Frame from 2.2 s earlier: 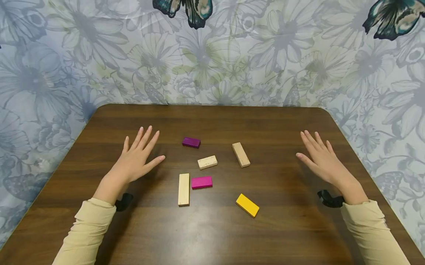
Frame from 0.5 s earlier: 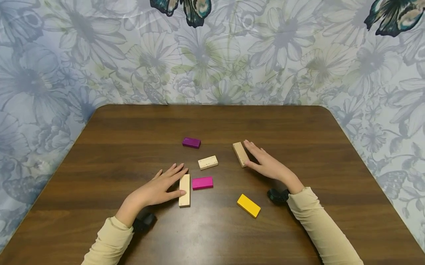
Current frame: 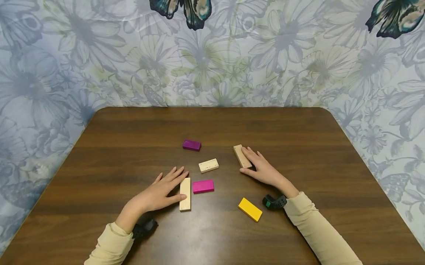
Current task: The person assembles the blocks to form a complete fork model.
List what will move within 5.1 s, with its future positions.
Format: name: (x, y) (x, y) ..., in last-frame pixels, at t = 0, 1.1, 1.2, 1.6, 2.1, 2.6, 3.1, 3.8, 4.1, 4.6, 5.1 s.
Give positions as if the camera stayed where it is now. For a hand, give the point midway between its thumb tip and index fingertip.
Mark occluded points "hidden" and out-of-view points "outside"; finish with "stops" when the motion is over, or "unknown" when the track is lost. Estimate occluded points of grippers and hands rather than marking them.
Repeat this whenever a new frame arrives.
long natural wooden block: (242, 157) (239, 155) (238, 155) (240, 151) (238, 141) (227, 134) (224, 139) (226, 157) (224, 159) (218, 162) (221, 163)
right hand: (236, 159) (240, 158) (240, 157) (244, 148) (241, 139) (230, 131) (225, 128) (220, 145) (219, 147) (215, 149) (216, 150)

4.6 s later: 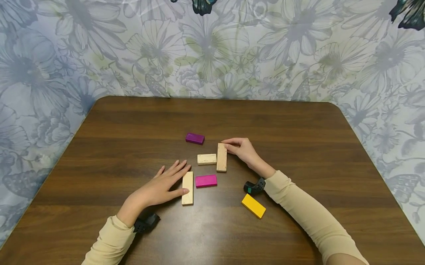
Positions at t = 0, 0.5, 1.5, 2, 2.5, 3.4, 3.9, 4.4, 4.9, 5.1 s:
long natural wooden block: (188, 188) (188, 188) (188, 188) (188, 188) (186, 185) (188, 150) (216, 135) (224, 143) stops
right hand: (218, 144) (220, 146) (220, 167) stops

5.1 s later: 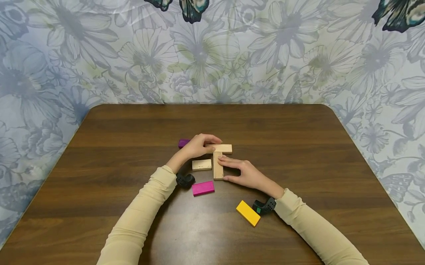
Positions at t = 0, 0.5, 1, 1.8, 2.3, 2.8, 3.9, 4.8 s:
short natural wooden block: (202, 165) (202, 165) (202, 165) (202, 165) (202, 164) (197, 158) (221, 180) (220, 191)
left hand: (213, 146) (212, 147) (213, 147) (188, 161) (193, 167) (190, 157) (212, 172) (215, 182)
right hand: (215, 170) (216, 167) (213, 160) stops

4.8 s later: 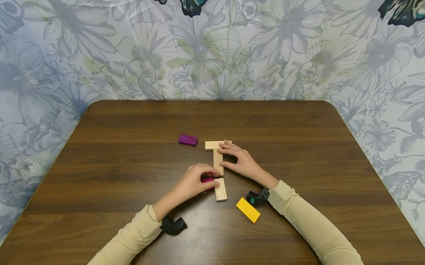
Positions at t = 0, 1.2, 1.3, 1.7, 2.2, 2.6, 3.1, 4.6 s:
pink block: (207, 181) (207, 181) (207, 181) (207, 181) (207, 181) (207, 181) (204, 183) (202, 169)
left hand: (215, 180) (218, 194) (218, 194) (217, 194) (206, 184) (199, 182) (205, 181) (197, 162)

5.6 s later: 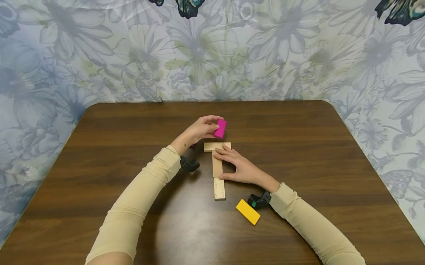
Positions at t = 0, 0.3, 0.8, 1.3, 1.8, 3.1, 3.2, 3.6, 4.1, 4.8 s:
pink block: (220, 129) (225, 128) (226, 131) (227, 133) (229, 133) (230, 135) stops
left hand: (215, 123) (220, 122) (221, 126) (222, 127) (224, 128) (224, 131) (224, 131) (223, 129) (207, 133) (212, 170)

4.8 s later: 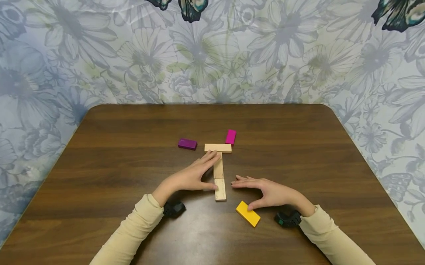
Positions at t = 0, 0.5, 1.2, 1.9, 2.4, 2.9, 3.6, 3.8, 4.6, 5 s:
yellow block: (248, 214) (248, 214) (245, 201) (244, 169) (224, 135) (217, 133) (216, 135) stops
right hand: (235, 196) (238, 210) (238, 201) (237, 161) (219, 128) (211, 126) (211, 130) (212, 131) (217, 150) (213, 167)

